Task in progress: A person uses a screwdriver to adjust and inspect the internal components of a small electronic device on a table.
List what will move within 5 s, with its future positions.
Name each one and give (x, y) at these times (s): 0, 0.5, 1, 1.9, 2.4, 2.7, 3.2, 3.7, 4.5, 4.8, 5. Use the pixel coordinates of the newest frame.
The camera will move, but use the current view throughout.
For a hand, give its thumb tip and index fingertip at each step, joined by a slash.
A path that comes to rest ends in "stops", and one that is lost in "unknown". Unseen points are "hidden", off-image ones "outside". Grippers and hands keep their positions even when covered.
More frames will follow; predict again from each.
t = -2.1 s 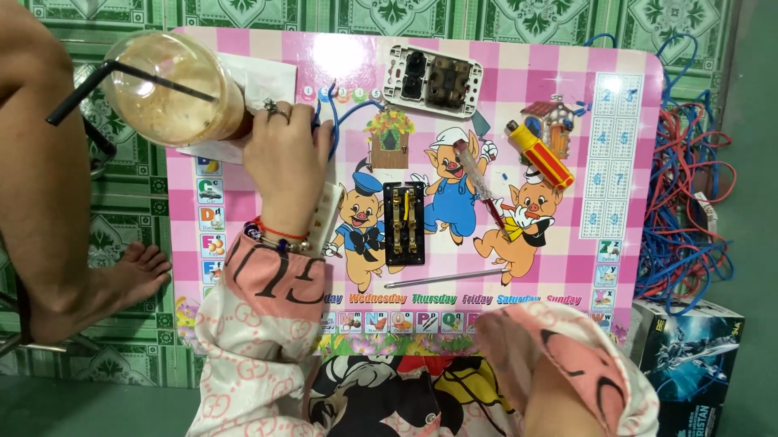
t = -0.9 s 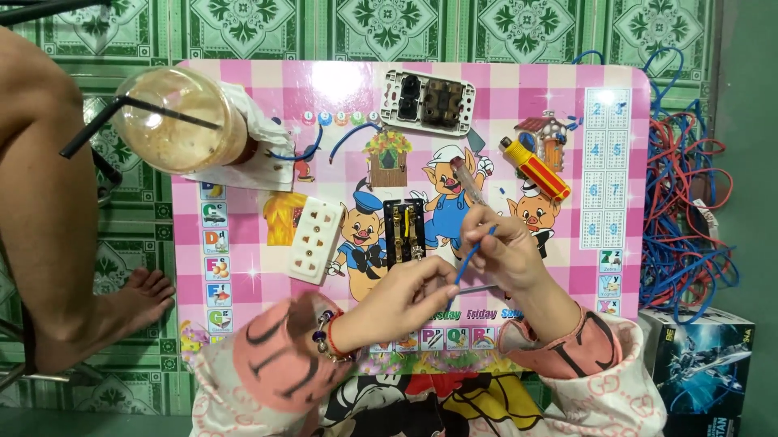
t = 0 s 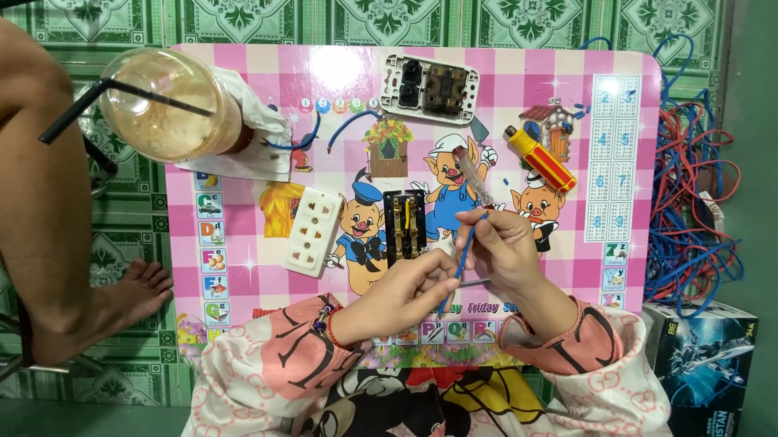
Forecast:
black socket base with brass contacts: (405, 228) (405, 228) (404, 234) (423, 224) (444, 240) (435, 239) (439, 230) (438, 230) (429, 215) stops
short blue wire: (464, 252) (489, 257) (474, 252) (468, 235) (474, 235) (478, 235) (485, 235) (476, 239) (533, 237) (513, 247) (500, 253)
left hand: (451, 283)/(457, 283) (437, 269)/(441, 253) (450, 273)/(404, 183) (429, 261)/(386, 182) (431, 285)/(419, 192) (408, 264)/(436, 199) (433, 276)/(431, 203) (445, 266)/(433, 217) (427, 251)/(424, 216) (428, 250)/(426, 214) (426, 244)/(428, 210)
right hand: (480, 222)/(460, 216) (501, 221)/(480, 223) (473, 216)/(457, 212) (472, 234)/(466, 234) (475, 240)/(473, 233) (485, 232)/(483, 219) (487, 236)/(493, 233) (484, 238)/(489, 236) (573, 247)/(586, 230) (539, 271)/(554, 265) (509, 286)/(515, 278)

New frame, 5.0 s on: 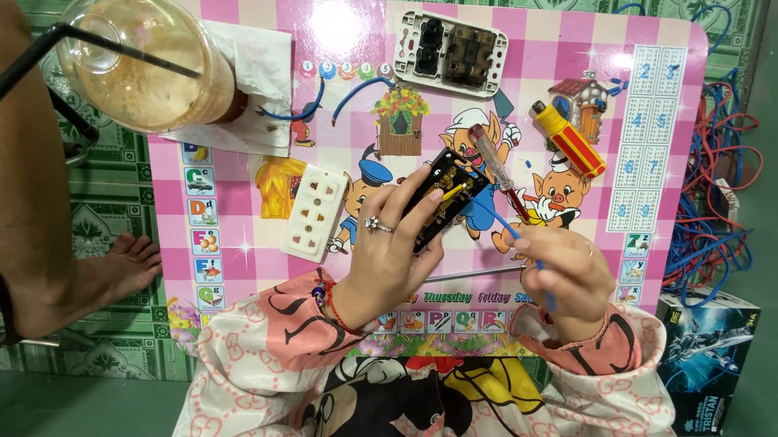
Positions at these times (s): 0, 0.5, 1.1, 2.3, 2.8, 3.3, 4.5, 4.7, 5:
black socket base with brass contacts: (444, 194) (441, 195) (457, 216) (461, 234) (458, 226) (456, 226) (455, 226) (453, 228) (461, 235)
short blue wire: (519, 238) (484, 241) (510, 237) (494, 221) (489, 220) (489, 205) (500, 202) stops
left hand: (437, 225)/(445, 190) (433, 226)/(442, 188) (440, 239)/(462, 199) (450, 250)/(453, 249) (451, 243)/(448, 231) (454, 249)/(443, 217) (437, 251)/(452, 193) (437, 250)/(453, 192) (446, 268)/(466, 214)
right hand: (527, 274)/(535, 267) (484, 282)/(488, 264) (490, 229)/(502, 225) (475, 258)/(473, 256) (476, 254)/(469, 250) (480, 235)/(478, 230) (547, 198)/(510, 195) (539, 192)/(506, 193) (534, 185)/(510, 180)

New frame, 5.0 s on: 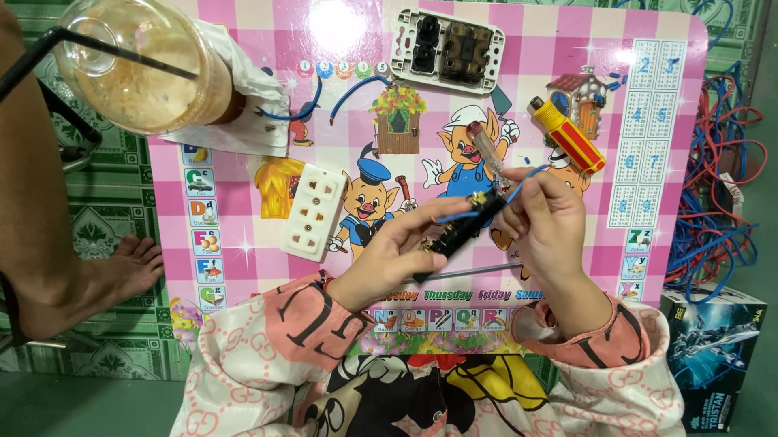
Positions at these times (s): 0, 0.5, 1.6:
short blue wire: (502, 200) (509, 204) (520, 205)
left hand: (444, 266)/(464, 211) (454, 257)/(493, 244) (462, 264)/(473, 224)
right hand: (532, 182)/(508, 177) (524, 184)/(500, 185) (552, 166)/(530, 177)

